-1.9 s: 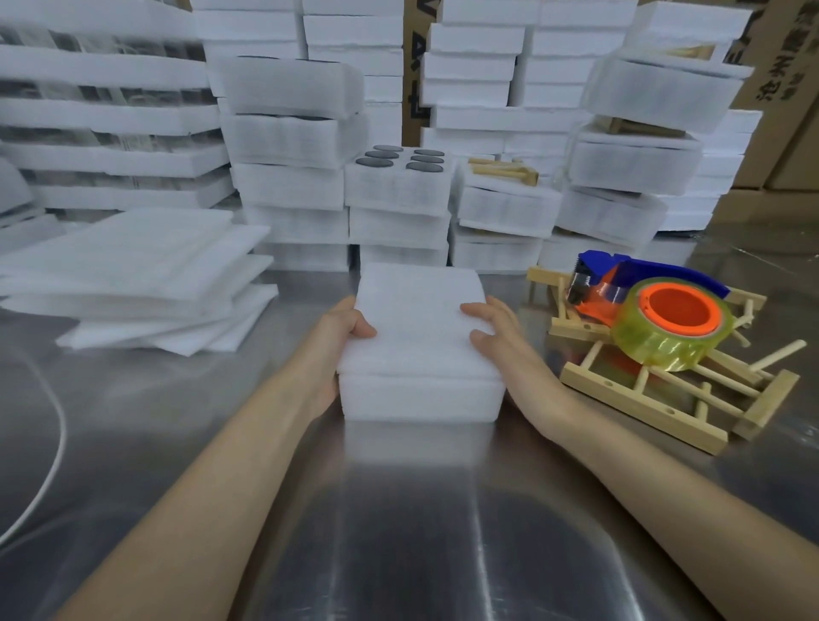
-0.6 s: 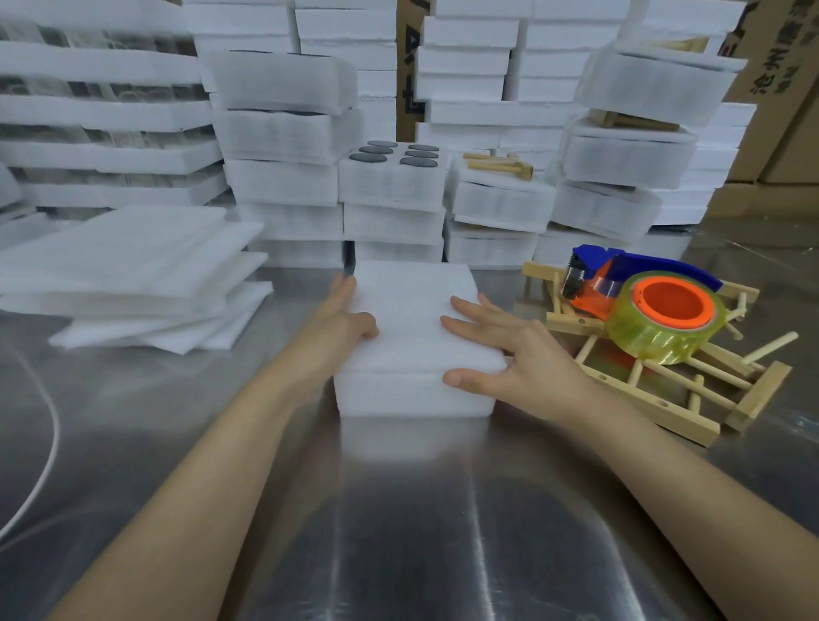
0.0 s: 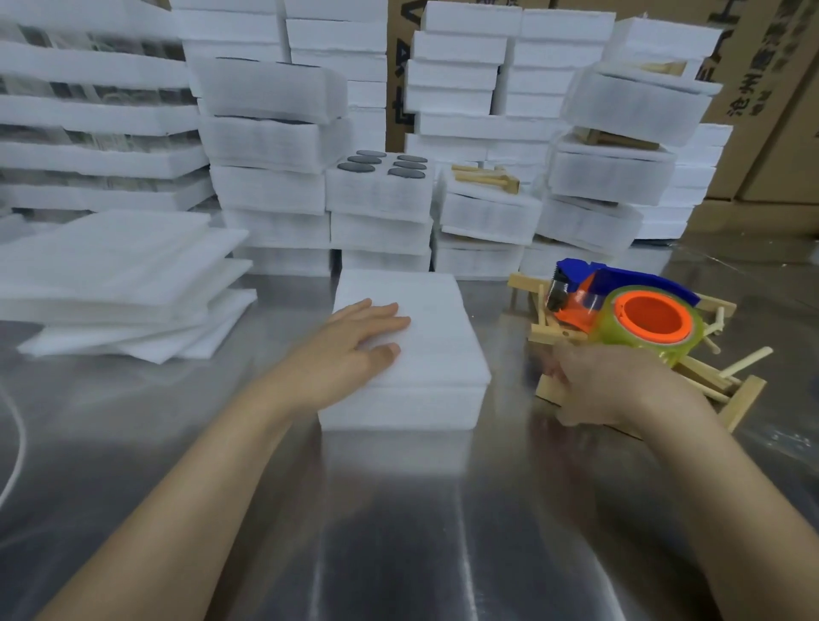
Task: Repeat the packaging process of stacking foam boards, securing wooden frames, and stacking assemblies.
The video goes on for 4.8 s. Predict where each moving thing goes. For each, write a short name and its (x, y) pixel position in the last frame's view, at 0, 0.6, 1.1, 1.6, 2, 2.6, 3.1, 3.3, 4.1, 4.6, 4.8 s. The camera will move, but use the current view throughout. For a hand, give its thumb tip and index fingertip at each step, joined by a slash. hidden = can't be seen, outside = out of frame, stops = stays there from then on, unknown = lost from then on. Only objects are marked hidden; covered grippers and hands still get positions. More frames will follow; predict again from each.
white foam block with cover sheet: (404, 350) (403, 350) (398, 351) (424, 354) (426, 355) (430, 355) stops
wooden three-peg rack: (601, 399) (558, 415) (435, 328) (431, 315) (420, 319) stops
blue and orange tape dispenser: (630, 311) (630, 311) (630, 311) (630, 311) (630, 311) (630, 311) (627, 332) (659, 258) (531, 268) (505, 266) (548, 268)
left hand: (395, 341)/(411, 311) (374, 338)/(370, 283) (380, 346)/(376, 315) (377, 334)/(388, 309) (375, 332)/(390, 311) (360, 321)/(385, 329) (319, 314)/(319, 304) (298, 275)/(301, 247) (415, 265)/(455, 285) (379, 256)/(399, 288) (269, 229)/(272, 243)
right hand: (565, 408)/(562, 388) (505, 384)/(517, 377) (437, 358)/(427, 340) (443, 342)/(425, 335) (441, 341)/(418, 333) (706, 298)/(726, 314) (662, 333)/(669, 352) (678, 294)/(664, 296) (546, 323)/(560, 258) (540, 321)/(549, 253) (580, 313)/(595, 266)

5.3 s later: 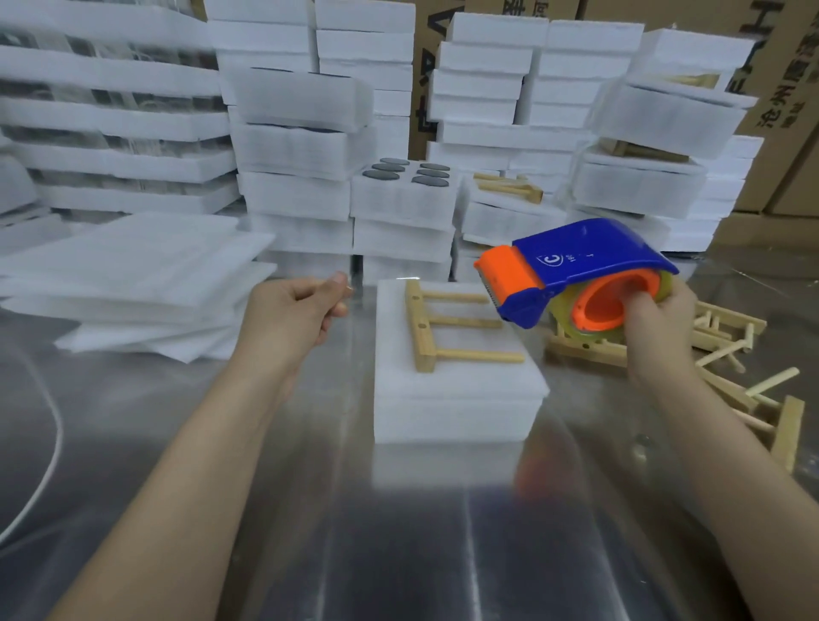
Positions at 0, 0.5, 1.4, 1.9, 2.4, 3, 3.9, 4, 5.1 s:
blue and orange tape dispenser: (578, 275) (551, 280) (540, 307) (539, 307) (540, 305) (648, 304) (632, 316) (631, 313) (681, 304)
left hand: (342, 268)/(351, 289) (338, 281)/(339, 293) (367, 334)/(356, 384) (361, 354)/(344, 317) (435, 296)/(434, 295) (438, 297)/(436, 285) (523, 309)/(509, 316) (519, 306)/(513, 314) (534, 320)/(537, 310)
right hand: (616, 273)/(617, 260) (592, 269)/(599, 249) (580, 318)/(572, 294) (576, 318)/(570, 303) (573, 311)/(574, 289) (688, 314)/(692, 286) (685, 332)/(687, 269) (685, 329)/(688, 265) (729, 324)/(775, 279)

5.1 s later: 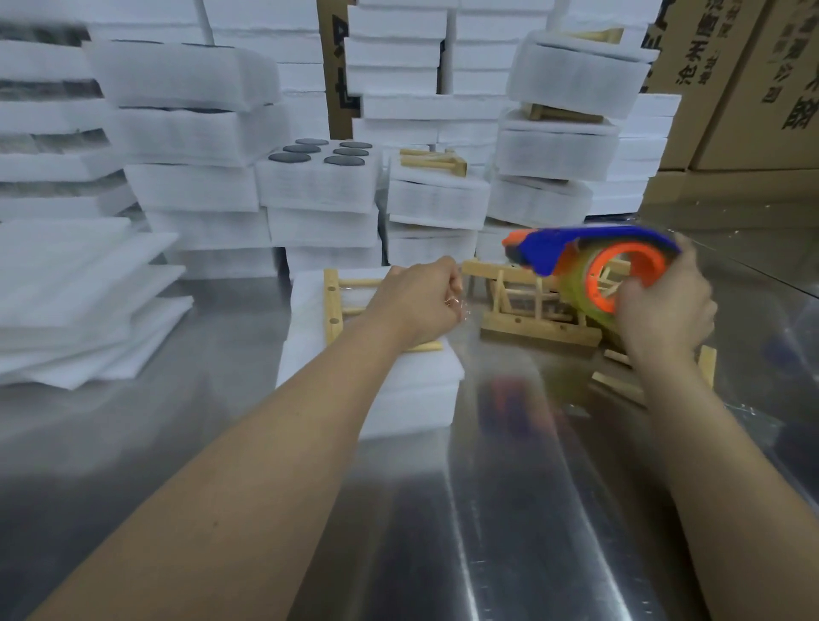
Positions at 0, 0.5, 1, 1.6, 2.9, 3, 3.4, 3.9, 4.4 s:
white foam block with cover sheet: (371, 356) (371, 356) (371, 356) (371, 356) (371, 356) (371, 356) (371, 356) (371, 356) (370, 333)
blue and orange tape dispenser: (595, 269) (581, 287) (581, 317) stops
left hand: (456, 300)/(458, 289) (450, 294)/(456, 292) (467, 302)/(456, 288) (418, 270)/(415, 261) (434, 279)/(426, 261) (434, 274)/(426, 257) (432, 283)/(427, 264) (260, 286)/(262, 259) (295, 303)/(256, 265)
right hand: (644, 284)/(682, 235) (634, 277)/(667, 259) (471, 308)/(472, 289) (473, 324)/(468, 312) (450, 316)/(446, 316) (451, 316)/(443, 319) (440, 326)/(439, 343) (449, 312)/(437, 315) (432, 285)/(407, 303)

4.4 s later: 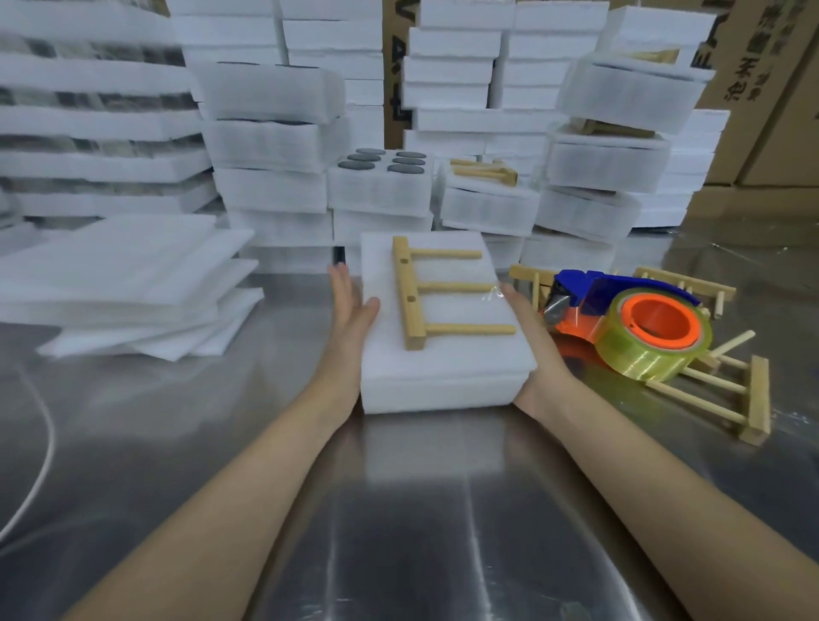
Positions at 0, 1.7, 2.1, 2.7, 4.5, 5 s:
white foam block with cover sheet: (440, 323) (448, 338) (444, 336) (438, 333) hidden hidden
wooden three-peg rack: (436, 291) (442, 312) (439, 310) (435, 308) hidden hidden
left hand: (371, 294)/(334, 260) (371, 279)/(415, 301) unknown

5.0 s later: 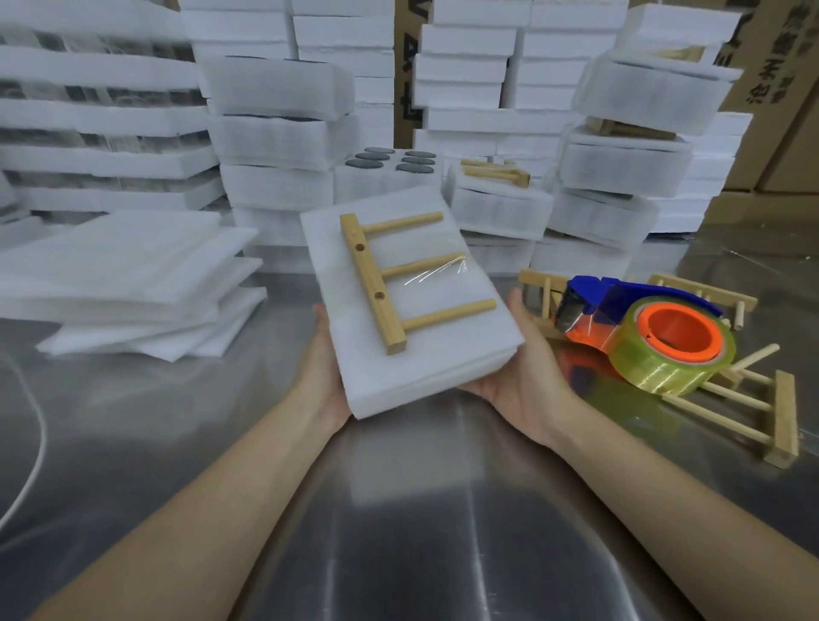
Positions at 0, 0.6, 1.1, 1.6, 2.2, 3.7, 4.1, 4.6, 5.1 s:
white foam block with cover sheet: hidden (476, 199) (504, 151) (506, 153) (513, 154) stops
wooden three-peg rack: hidden (464, 169) (512, 116) (517, 118) (527, 120) stops
white foam block holding six cups: (389, 173) (389, 173) (389, 173) (389, 173) (377, 179) (422, 362) stops
thin white foam sheet: (110, 248) (110, 248) (110, 248) (110, 248) (110, 248) (316, 214) (461, 224) (446, 281) (414, 314)
thin white foam sheet: (148, 274) (148, 274) (148, 274) (148, 274) (148, 274) (191, 221) (208, 321) (113, 325) (100, 336)
thin white foam sheet: (180, 294) (180, 294) (180, 294) (180, 294) (180, 294) (186, 258) (243, 354) (239, 340) (198, 293)

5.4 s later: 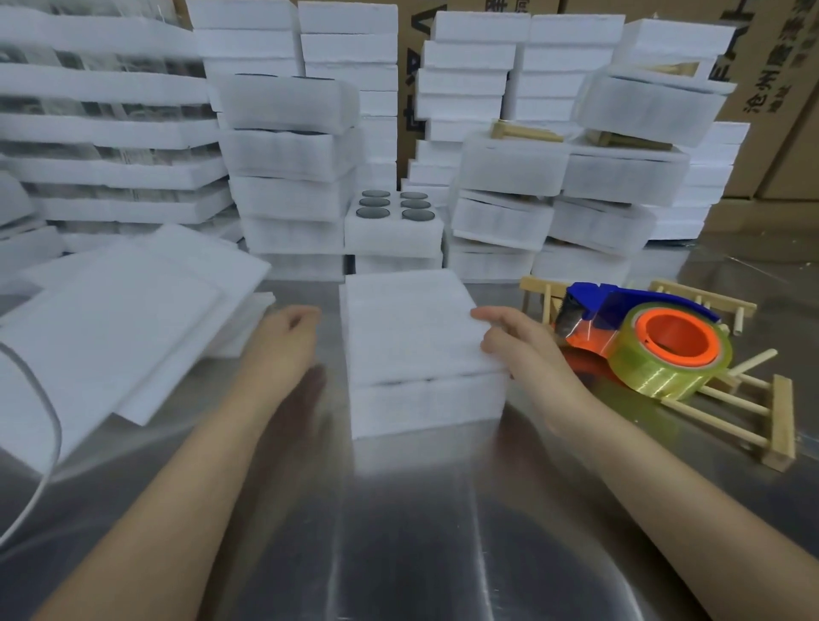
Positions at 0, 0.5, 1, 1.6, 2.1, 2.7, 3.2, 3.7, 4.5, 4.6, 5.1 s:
thin white foam sheet: (420, 324) (435, 328) stops
wooden three-peg rack: hidden hidden hidden hidden hidden (568, 341) (496, 251) (448, 307) (454, 304) (456, 311) (477, 309)
left hand: (314, 312)/(325, 317) (387, 338)/(401, 311) (407, 342)/(376, 274) (416, 391)/(417, 319) (412, 400)/(416, 320) (414, 398)/(417, 320) (417, 398)/(416, 321) (416, 400)/(397, 303) (414, 355)/(415, 305) (416, 354)/(409, 305) (410, 358)/(392, 301)
right hand: (484, 335)/(469, 309) (486, 336)/(479, 305) (492, 339)/(475, 302) (508, 309)/(484, 294) (521, 346)/(520, 324) (511, 330)/(505, 326) (532, 291)/(511, 292) (495, 310)/(468, 312) (484, 286)/(482, 302) (494, 270)/(481, 318) (490, 296)/(509, 253)

